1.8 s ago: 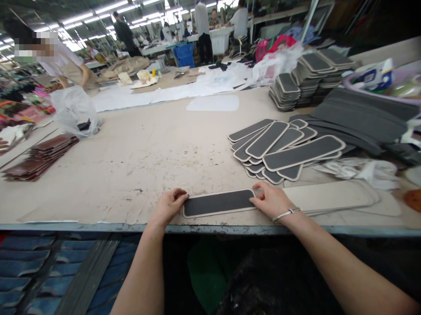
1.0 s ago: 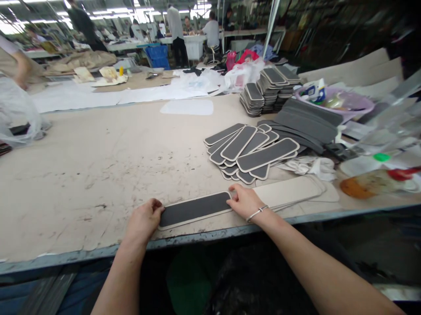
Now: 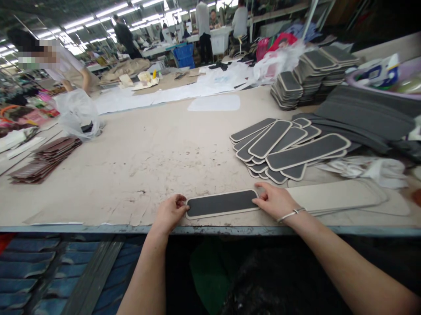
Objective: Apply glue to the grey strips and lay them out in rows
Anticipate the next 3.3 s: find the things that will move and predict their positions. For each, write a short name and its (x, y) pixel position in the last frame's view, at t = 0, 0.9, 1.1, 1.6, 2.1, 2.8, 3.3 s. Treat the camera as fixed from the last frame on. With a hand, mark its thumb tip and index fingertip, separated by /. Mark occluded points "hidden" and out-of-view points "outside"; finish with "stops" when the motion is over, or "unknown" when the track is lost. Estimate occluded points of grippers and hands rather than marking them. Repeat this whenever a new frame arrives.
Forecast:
dark grey strip: (222, 204) (215, 204) (215, 203) (214, 201) (212, 201) (213, 195) (267, 147)
beige backing strip: (222, 214) (215, 207) (215, 212) (213, 210) (212, 210) (214, 202) (269, 153)
left hand: (187, 207)/(186, 201) (188, 205)/(185, 199) (188, 204)/(185, 199) (201, 199)/(196, 186) (198, 223)/(192, 201) (211, 195)/(205, 193) unknown
right hand: (255, 199)/(254, 187) (209, 234)/(209, 200) (224, 226)/(227, 195) (235, 220)/(241, 191) (235, 221)/(240, 191) (301, 214)/(292, 186) (297, 211)/(293, 190)

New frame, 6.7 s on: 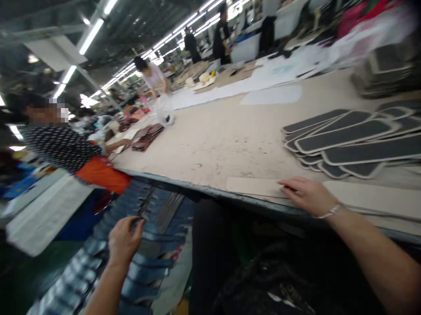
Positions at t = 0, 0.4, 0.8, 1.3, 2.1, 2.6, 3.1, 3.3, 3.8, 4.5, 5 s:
dark grey strip: hidden (144, 248) (140, 246) (98, 228) (251, 163) (261, 175) (257, 184) stops
beige backing strip: (273, 188) (263, 188) (259, 186) stops
left hand: (145, 221)/(142, 218) (158, 263)/(151, 262) (149, 254)/(145, 249) (84, 239)/(90, 241) (220, 162)/(219, 160) (230, 173)/(224, 172) (230, 181)/(226, 185) (229, 181)/(228, 186) (230, 182)/(228, 186) (232, 182)/(228, 185) (231, 181)/(226, 182)
right hand: (281, 190)/(276, 184) (281, 197)/(278, 189) (279, 199)/(275, 189) (277, 196)/(273, 189) (303, 167)/(296, 175) (311, 183)/(309, 186) (302, 189)/(298, 193) stops

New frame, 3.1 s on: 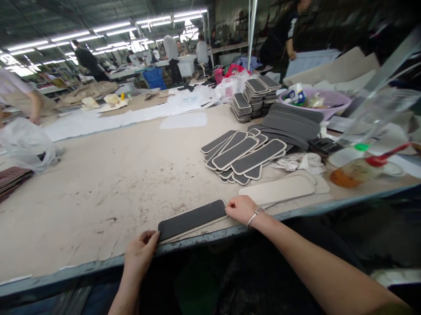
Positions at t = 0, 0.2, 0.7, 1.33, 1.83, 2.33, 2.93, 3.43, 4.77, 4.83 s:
left hand: (160, 231)/(158, 238) (159, 231)/(159, 238) (160, 232)/(160, 238) (162, 231)/(159, 237) (161, 231)/(156, 233) (162, 233)/(160, 226) (161, 233)/(161, 227) (159, 232)/(154, 225) (168, 234)/(168, 219) (169, 232)/(168, 219)
right hand: (229, 208)/(228, 213) (228, 208)/(229, 213) (228, 209)/(229, 213) (228, 210)/(229, 213) (227, 209)/(230, 213) (228, 208)/(224, 206) (214, 216)/(209, 204) (209, 240)/(208, 209) (211, 234)/(217, 200) (206, 243)/(208, 206)

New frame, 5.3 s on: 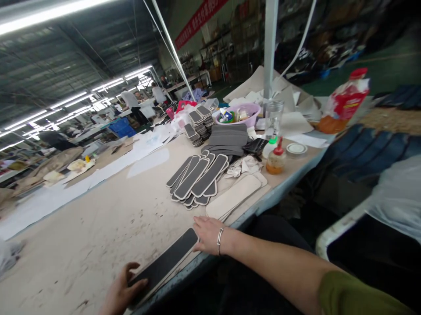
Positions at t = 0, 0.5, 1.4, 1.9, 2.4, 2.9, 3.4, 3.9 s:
dark grey strip: (164, 263) (166, 181) (192, 168) stops
beige backing strip: (168, 271) (169, 187) (196, 170) stops
dark grey strip: hidden hidden outside outside outside outside outside (122, 282)
beige backing strip: (234, 198) (234, 196) (198, 225) (185, 246) (172, 267) stops
dark grey strip: hidden hidden outside outside outside hidden outside (103, 304)
left hand: (145, 273)/(141, 267) (149, 186)/(148, 187) (173, 235)/(174, 234) outside outside outside outside (126, 314)/outside
right hand: (191, 249)/(195, 226) (231, 209)/(222, 198) unknown

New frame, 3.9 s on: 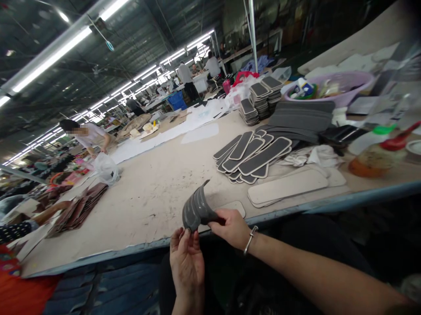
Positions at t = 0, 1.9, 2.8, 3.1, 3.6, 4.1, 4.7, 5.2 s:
dark grey strip: (203, 206) (183, 212) (192, 193) (197, 199) (209, 217) (207, 216) stops
dark grey strip: (190, 214) hidden hidden hidden hidden outside stops
right hand: (211, 223)/(212, 227) (210, 217)/(212, 218) (226, 194)/(228, 192) (232, 197)/(230, 199) (239, 205)/(241, 202) (239, 204)/(243, 205) (239, 203)/(241, 202) (239, 204)/(240, 202)

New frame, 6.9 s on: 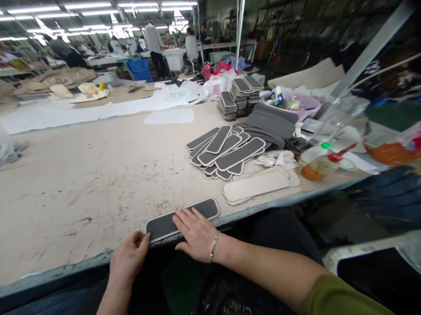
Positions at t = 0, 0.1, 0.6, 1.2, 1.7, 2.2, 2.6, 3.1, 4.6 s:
dark grey strip: (182, 220) (181, 220) (186, 216) (184, 219) (178, 218) (172, 215) (173, 176) (208, 140) (208, 140)
beige backing strip: (182, 227) (181, 229) (187, 227) (184, 229) (180, 227) (176, 222) (177, 184) (210, 144) (210, 144)
left hand: (149, 233)/(145, 243) (149, 233)/(146, 242) (181, 230)/(176, 213) (165, 242)/(159, 218) (161, 241)/(159, 219) (160, 226)/(156, 217) (176, 176)/(169, 175) (235, 179)/(231, 170) outside
right hand: (175, 246)/(175, 216) (177, 248)/(179, 215) (200, 227)/(198, 204) (198, 229)/(198, 203) (190, 242)/(191, 208) (236, 196)/(234, 176) (249, 196)/(246, 177) (247, 192)/(244, 176) unknown

